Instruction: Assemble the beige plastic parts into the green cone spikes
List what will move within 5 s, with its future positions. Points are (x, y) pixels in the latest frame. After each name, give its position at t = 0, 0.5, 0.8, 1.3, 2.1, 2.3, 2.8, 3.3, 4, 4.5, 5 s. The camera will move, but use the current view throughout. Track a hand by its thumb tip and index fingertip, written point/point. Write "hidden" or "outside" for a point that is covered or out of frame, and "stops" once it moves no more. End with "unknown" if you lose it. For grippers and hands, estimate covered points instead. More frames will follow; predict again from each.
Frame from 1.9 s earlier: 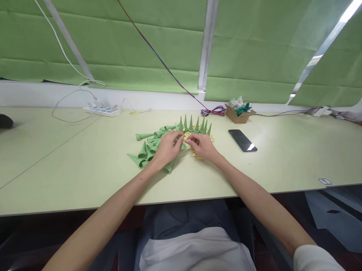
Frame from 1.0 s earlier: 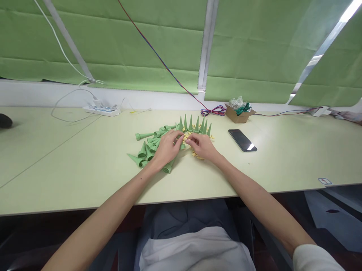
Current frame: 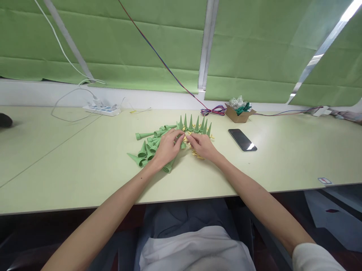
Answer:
green plastic cone spike: (177, 139) (178, 139) (178, 139) (178, 139) (185, 136) (185, 134) (186, 138) (187, 139) (187, 139) (186, 134) (184, 132)
left hand: (184, 136)/(186, 137) (184, 136)/(187, 137) (185, 137)/(188, 137) (186, 136)/(188, 135) (181, 130)/(182, 134) (182, 129)/(180, 147) (186, 132)/(180, 146) (189, 136)/(184, 143) (189, 138)/(184, 142) (188, 138)/(182, 141) (181, 126)/(183, 142)
right hand: (187, 136)/(191, 146) (186, 138)/(192, 146) (187, 136)/(194, 147) (188, 135)/(195, 145) (191, 131)/(196, 142) stops

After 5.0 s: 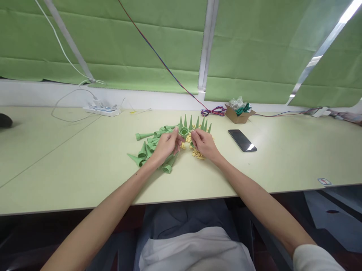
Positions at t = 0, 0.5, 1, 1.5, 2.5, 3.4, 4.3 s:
green plastic cone spike: (184, 132) (183, 136) (188, 139) stops
left hand: (181, 126)/(183, 143) (182, 127)/(184, 145) (188, 133)/(185, 145) (190, 142)/(186, 142) (187, 132)/(186, 146) (189, 142)/(185, 138) (188, 130)/(186, 145)

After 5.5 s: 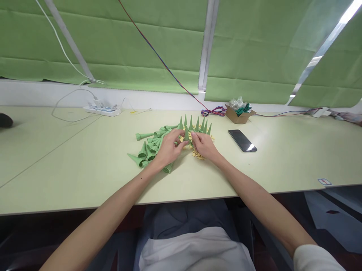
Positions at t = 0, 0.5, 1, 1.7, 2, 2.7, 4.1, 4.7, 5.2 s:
left hand: (187, 142)/(187, 138) (186, 131)/(184, 145) (192, 139)/(185, 144) (190, 139)/(185, 137) (185, 128)/(186, 143) (189, 134)/(186, 141) (192, 135)/(188, 144) (192, 141)/(185, 144) (191, 137)/(184, 144)

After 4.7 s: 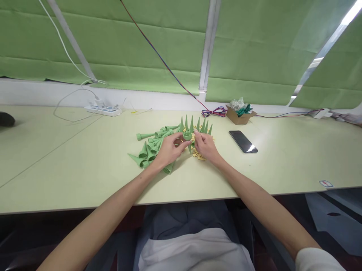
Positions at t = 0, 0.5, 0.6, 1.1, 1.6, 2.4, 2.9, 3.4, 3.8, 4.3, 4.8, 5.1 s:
green plastic cone spike: (188, 139) (186, 141) (186, 141) (188, 137) (187, 136) (186, 135) (188, 137) (190, 132) (188, 135) (189, 139) (190, 142) (189, 139)
left hand: (193, 142)/(185, 145) (192, 138)/(185, 145) (192, 139)/(184, 145) (193, 142)/(184, 145) (186, 130)/(183, 138) (192, 141)/(186, 142) (189, 140)/(187, 141) (185, 131)/(184, 140) (188, 132)/(188, 147) (190, 136)/(186, 146) (192, 140)/(187, 145) (192, 143)/(186, 145)
right hand: (194, 129)/(200, 146) (193, 131)/(195, 145) (193, 131)/(195, 144) (191, 131)/(199, 146) (193, 130)/(193, 142) (191, 133)/(196, 144) (190, 132)/(197, 146) (196, 128)/(197, 140) (192, 132)/(194, 143) (192, 132)/(193, 140) (194, 131)/(195, 144) (193, 131)/(200, 149)

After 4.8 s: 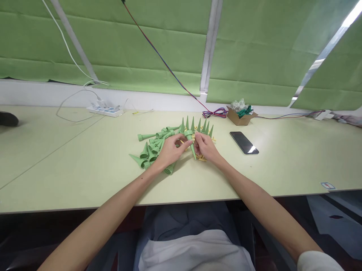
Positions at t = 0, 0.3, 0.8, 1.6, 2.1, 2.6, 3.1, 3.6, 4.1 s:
green plastic cone spike: (191, 143) (190, 140) (191, 134) (189, 141) (189, 138) (190, 135) (189, 141) (190, 141) (189, 135)
left hand: (193, 141)/(188, 145) (193, 144)/(187, 146) (190, 139)/(188, 139) (190, 134)/(190, 143) (194, 144)/(189, 146) (190, 139)/(189, 131) (192, 136)/(187, 145) (194, 144)/(187, 145) (193, 140)/(186, 139)
right hand: (195, 132)/(196, 145) (194, 132)/(201, 150) (196, 129)/(198, 143) (193, 133)/(196, 144) (192, 133)/(201, 151) (196, 130)/(198, 143) stops

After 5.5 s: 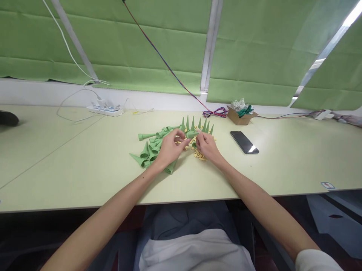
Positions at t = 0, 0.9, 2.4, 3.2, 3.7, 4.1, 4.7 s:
green plastic cone spike: (191, 135) (190, 140) (190, 142) stops
left hand: (194, 139)/(187, 140) (195, 147)/(184, 147) (194, 141)/(188, 146) (194, 141)/(190, 144) (193, 138)/(186, 144) (194, 141)/(184, 145) (193, 142)/(187, 146)

